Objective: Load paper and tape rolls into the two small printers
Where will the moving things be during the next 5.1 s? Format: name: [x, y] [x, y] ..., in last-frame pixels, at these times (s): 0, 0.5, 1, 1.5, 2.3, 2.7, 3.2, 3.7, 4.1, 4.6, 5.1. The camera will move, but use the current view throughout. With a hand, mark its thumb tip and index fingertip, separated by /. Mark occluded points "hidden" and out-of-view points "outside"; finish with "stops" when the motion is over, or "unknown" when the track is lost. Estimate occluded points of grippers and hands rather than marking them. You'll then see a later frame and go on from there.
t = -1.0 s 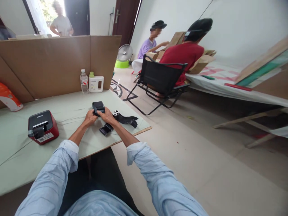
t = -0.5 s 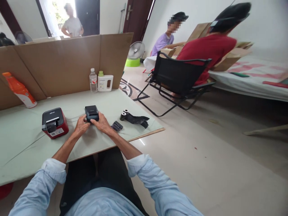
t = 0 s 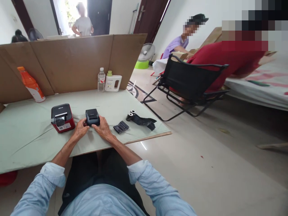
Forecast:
left hand: [88, 128]/[89, 119] [86, 119]/[87, 112] [85, 120]/[88, 118] [85, 117]/[87, 113] [85, 117]/[86, 112] [87, 118]/[87, 111] [87, 117]/[87, 111] [88, 118]/[88, 112] [88, 118]/[88, 112] [86, 118]/[87, 111] [88, 117]/[92, 109]

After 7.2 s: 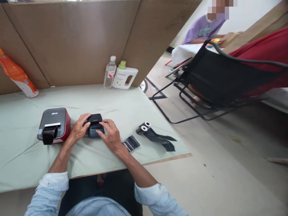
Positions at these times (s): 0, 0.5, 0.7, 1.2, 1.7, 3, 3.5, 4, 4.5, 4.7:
left hand: [89, 123]/[92, 115] [89, 122]/[92, 115] [90, 122]/[93, 115] [90, 119]/[93, 113] [90, 119]/[93, 114] [89, 116]/[92, 112] stops
right hand: [98, 129]/[98, 123] [99, 126]/[97, 128] [100, 127]/[97, 128] [99, 124]/[96, 125] [109, 124]/[105, 123] [95, 123]/[95, 119] [95, 124]/[93, 123] [93, 127]/[93, 126] [93, 126]/[93, 124] [94, 124]/[93, 122]

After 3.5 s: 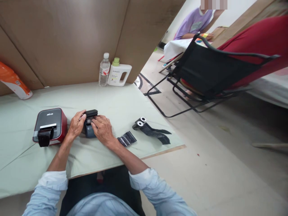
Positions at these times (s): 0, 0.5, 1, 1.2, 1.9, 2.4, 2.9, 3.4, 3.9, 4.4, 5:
white paper roll: hidden [89, 121] [89, 121] [90, 122] [115, 121] [123, 119] stops
black roll with short tail: [127, 139] [127, 139] [127, 139] [127, 139] [127, 139] [127, 139] [131, 140] [133, 141] [126, 139] [126, 136] [122, 135]
right hand: [92, 123]/[90, 122] [89, 126]/[90, 125] [90, 125]/[89, 123] [90, 124]/[89, 122] [119, 117]/[115, 118] [130, 126]/[128, 124] [129, 140]/[131, 138] [128, 139]/[126, 133] [125, 138]/[122, 129] [123, 143]/[118, 131] [125, 135]/[116, 130]

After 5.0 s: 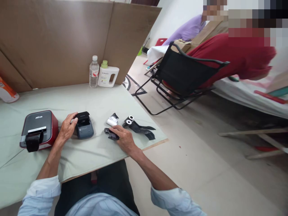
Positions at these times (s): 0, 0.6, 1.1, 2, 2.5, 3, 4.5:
black roll with short tail: [111, 134] [85, 127] [83, 128] [82, 127] [83, 125] [81, 127] [84, 128]
right hand: [116, 134]/[107, 130] [91, 125]/[83, 124] [87, 125]/[82, 125] [85, 129]/[85, 126] [83, 127]/[85, 124] [84, 128]/[84, 124] [88, 125]/[84, 118]

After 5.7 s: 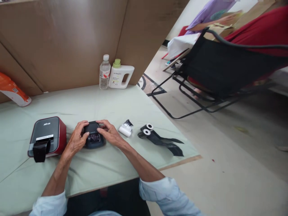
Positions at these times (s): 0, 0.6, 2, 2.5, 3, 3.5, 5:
small dark blue printer: [94, 135] [93, 136] [92, 136] [93, 136] [93, 136] [91, 136] [119, 110]
white paper roll: [126, 130] [126, 130] [126, 130] [126, 130] [126, 130] [126, 130] [129, 135]
left hand: [87, 133]/[90, 125] [87, 131]/[89, 123] [86, 132]/[88, 123] [87, 132]/[89, 123] [86, 132]/[89, 123] [89, 148]/[89, 123] [115, 121]/[114, 99]
right hand: [98, 129]/[95, 123] [98, 128]/[94, 122] [97, 127]/[95, 120] [96, 127]/[95, 120] [97, 127]/[95, 120] [95, 146]/[94, 131] [122, 139]/[123, 128]

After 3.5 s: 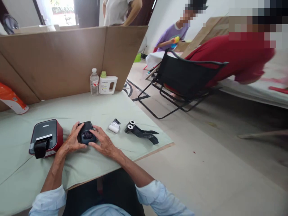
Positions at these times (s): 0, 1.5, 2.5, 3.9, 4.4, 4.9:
small dark blue printer: [86, 134] [109, 112] [105, 117] stops
red and black printer: [46, 138] [46, 138] [46, 138] [85, 135] stops
white paper roll: [114, 127] [117, 131] [118, 138] stops
left hand: [86, 146]/[84, 124] [107, 121]/[104, 103] [65, 158]/[61, 151] [85, 149]/[75, 133] [79, 151]/[77, 134] [78, 150]/[77, 141]
right hand: [90, 143]/[89, 130] [113, 136]/[113, 126] [115, 139]/[117, 133] [89, 149]/[93, 130] stops

